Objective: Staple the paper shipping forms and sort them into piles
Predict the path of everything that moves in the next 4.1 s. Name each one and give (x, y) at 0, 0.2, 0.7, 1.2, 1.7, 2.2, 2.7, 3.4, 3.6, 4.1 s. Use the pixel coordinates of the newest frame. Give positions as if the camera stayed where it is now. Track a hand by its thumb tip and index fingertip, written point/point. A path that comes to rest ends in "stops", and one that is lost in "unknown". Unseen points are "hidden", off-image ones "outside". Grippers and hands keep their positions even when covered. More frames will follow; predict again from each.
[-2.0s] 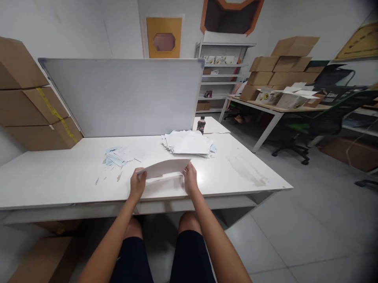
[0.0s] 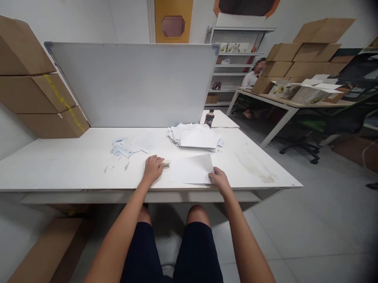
white paper shipping forms: (191, 170) (192, 170) (189, 174) (187, 173) (187, 173) (187, 173) (187, 173) (187, 173) (191, 168) (197, 138)
right hand: (210, 174)/(209, 173) (211, 175)/(209, 173) (209, 175)/(206, 173) (209, 175)/(206, 173) (208, 174)/(205, 172) (208, 174)/(205, 172) (207, 174)/(205, 173) (208, 173)/(205, 173) (211, 172)/(211, 172) (210, 141)/(210, 140)

